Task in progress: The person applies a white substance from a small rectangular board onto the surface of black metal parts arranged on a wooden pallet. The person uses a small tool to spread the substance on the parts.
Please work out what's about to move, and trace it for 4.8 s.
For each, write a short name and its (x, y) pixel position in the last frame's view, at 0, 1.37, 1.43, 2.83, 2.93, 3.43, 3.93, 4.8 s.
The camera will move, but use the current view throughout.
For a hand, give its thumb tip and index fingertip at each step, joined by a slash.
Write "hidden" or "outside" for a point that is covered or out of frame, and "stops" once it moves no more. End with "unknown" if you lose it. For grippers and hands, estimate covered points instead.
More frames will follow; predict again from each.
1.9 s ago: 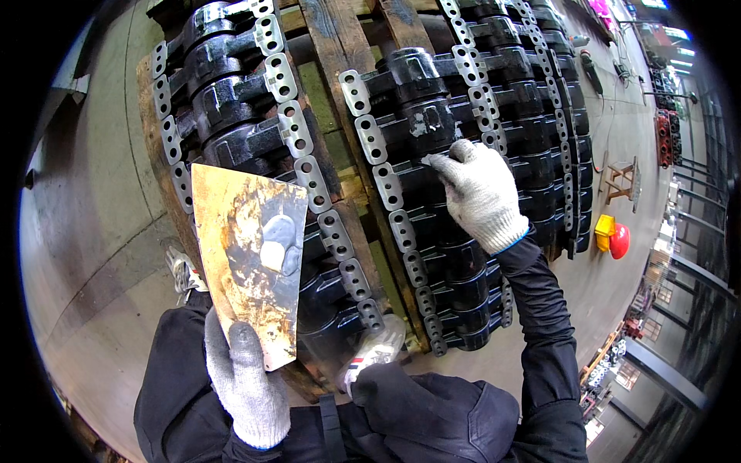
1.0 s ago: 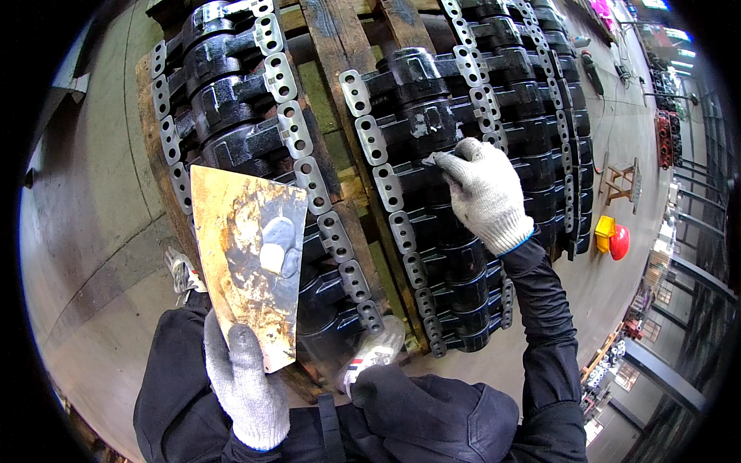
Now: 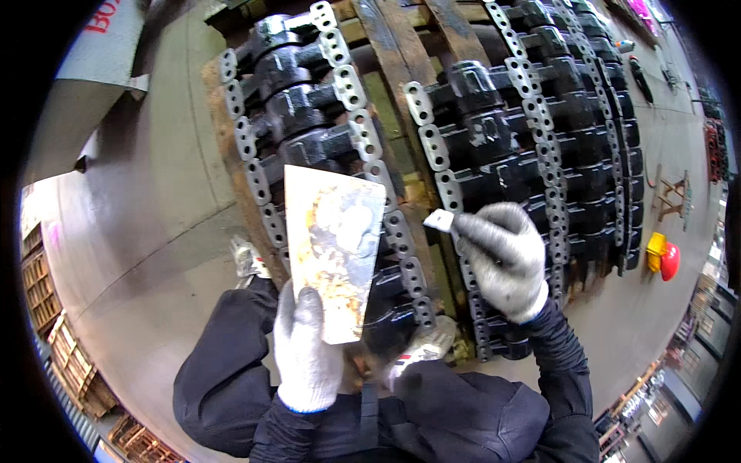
small metal scraper blade: (441, 221) (386, 269) (387, 269) (509, 179) (505, 171) (483, 167) stops
left hand: (307, 291)/(313, 266) (304, 290)/(317, 258) (305, 290)/(318, 258) (289, 295)/(306, 269) stops
right hand: (465, 242)/(459, 218) (411, 266)/(394, 267) (408, 265)/(392, 267) (522, 198)/(520, 182) (522, 190)/(516, 174) (505, 179)/(493, 167) (505, 180)/(486, 167) (513, 178)/(493, 167)

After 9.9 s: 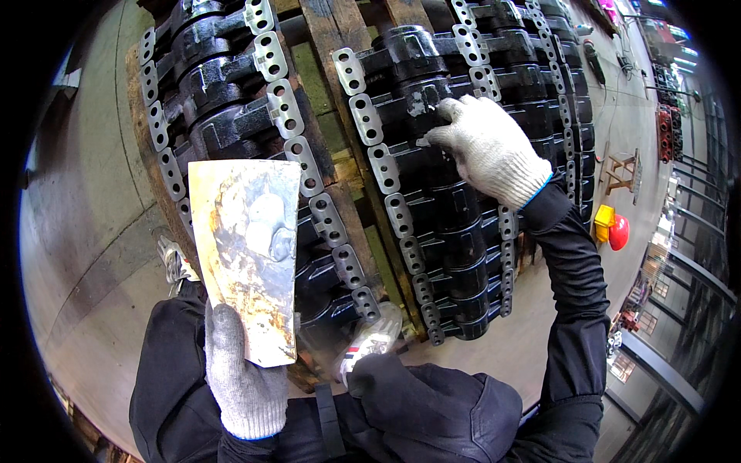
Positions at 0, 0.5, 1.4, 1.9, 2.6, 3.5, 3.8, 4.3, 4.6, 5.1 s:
stained rectangular putty board: (247, 256) (245, 259) (248, 257) (248, 258) (244, 261) (239, 259) (237, 257) (234, 240) (240, 220) (254, 204)
small metal scraper blade: (424, 141) (434, 141) (419, 143) (425, 141) (447, 148) (386, 160) (366, 164) (399, 170) (372, 196) (384, 207)
left hand: (214, 311)/(228, 273) (212, 314)/(228, 277) (215, 313)/(230, 277) (215, 314)/(230, 275) (211, 318)/(225, 279) (210, 317)/(227, 277) (206, 310)/(224, 278) (212, 303)/(224, 263) (221, 288)/(229, 242) (252, 266)/(235, 221)
right hand: (459, 147)/(439, 136) (466, 143)/(447, 135) (448, 141)/(431, 136) (459, 144)/(438, 134) (452, 144)/(454, 133) (405, 165)/(407, 155) (390, 169)/(396, 158) (407, 205)/(412, 180) (392, 221)/(391, 201) (404, 231)/(402, 211)

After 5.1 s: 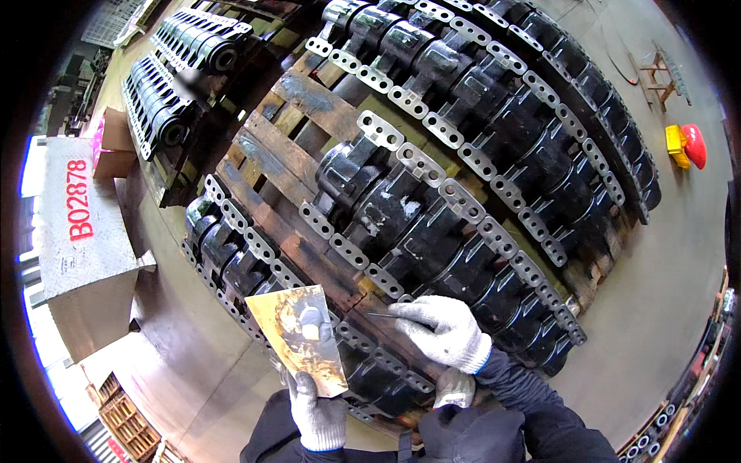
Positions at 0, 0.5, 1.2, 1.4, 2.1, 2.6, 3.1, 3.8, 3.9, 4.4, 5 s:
stained rectangular putty board: (299, 338) (305, 340) (303, 347) (290, 347) (207, 387) (180, 414) (168, 394) outside outside hidden hidden
small metal scraper blade: (381, 315) (390, 325) (397, 343) (404, 359) (430, 389) (460, 394) (496, 413) outside outside hidden hidden
left hand: (299, 377)/(296, 347) (303, 380)/(301, 353) (297, 390)/(304, 362) (285, 394)/(297, 366) (220, 436)/(227, 406) (196, 454)/(203, 424) (187, 428)/(177, 405) outside outside unknown
right hand: (404, 326)/(398, 311) (413, 338)/(406, 320) (420, 355)/(414, 338) (424, 370)/(419, 355) (443, 397)/(438, 384) (471, 405)/(467, 391) (508, 431)/(510, 420) outside outside outside outside

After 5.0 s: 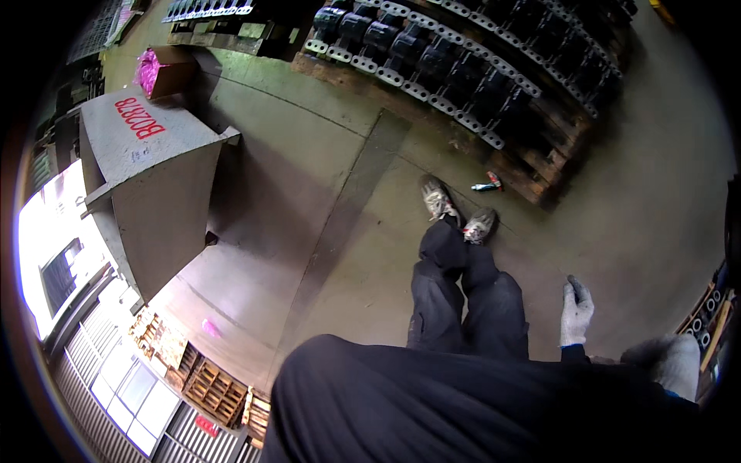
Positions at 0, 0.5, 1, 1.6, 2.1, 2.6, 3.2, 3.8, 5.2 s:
stained rectangular putty board: (602, 257) (589, 304) (308, 158) (258, 76) (261, 55) (283, 70) (296, 63) (299, 65) (307, 63)
small metal scraper blade: hidden hidden (445, 174) (412, 56) (385, 4) (359, 35) (350, 79) (358, 52) (328, 54)
left hand: (591, 391)/(593, 374) (527, 336)/(521, 316) (277, 185)/(286, 176) (234, 89)/(246, 91) (244, 71)/(255, 65) (269, 88)/(279, 80) (280, 83)/(292, 75) (284, 84)/(298, 76) (290, 80)/(304, 72)
right hand: (568, 286)/(570, 278) (547, 256)/(550, 248) (448, 180)/(455, 175) (413, 67)/(419, 60) (390, 10)/(391, 0) (370, 43)/(366, 31) (361, 76)/(360, 69) (368, 62)/(363, 53) (336, 61)/(333, 50)

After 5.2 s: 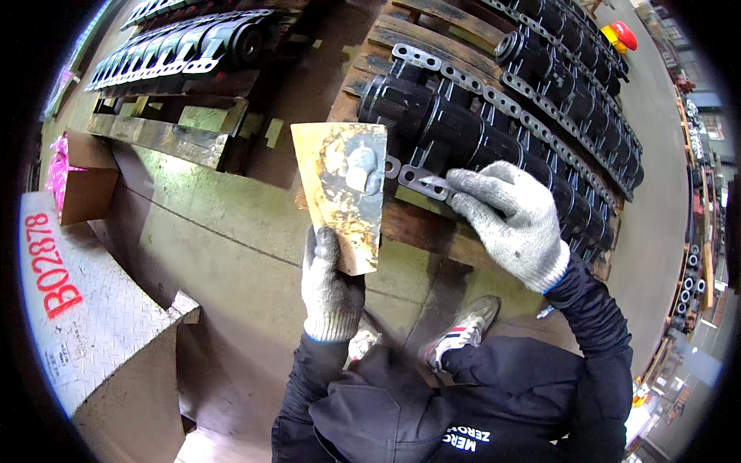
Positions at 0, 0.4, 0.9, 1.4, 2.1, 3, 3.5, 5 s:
stained rectangular putty board: (344, 192) (352, 186) (357, 182) (359, 182) (310, 194) (301, 201) (306, 200) (309, 202)
small metal scraper blade: (439, 185) (423, 182) (410, 186) (412, 193) (512, 184) (503, 155) stops
left hand: (317, 232)/(331, 210) (332, 229)/(341, 207) (338, 227)/(344, 204) (342, 228)/(340, 206) (292, 241)/(297, 221) (286, 251)/(292, 232) (288, 249)/(295, 231) (292, 251)/(299, 233)
right hand: (461, 202)/(454, 176) (446, 195)/(435, 182) (437, 212)/(429, 189) (435, 214)/(431, 193) (527, 202)/(523, 186) (517, 176)/(516, 157) stops

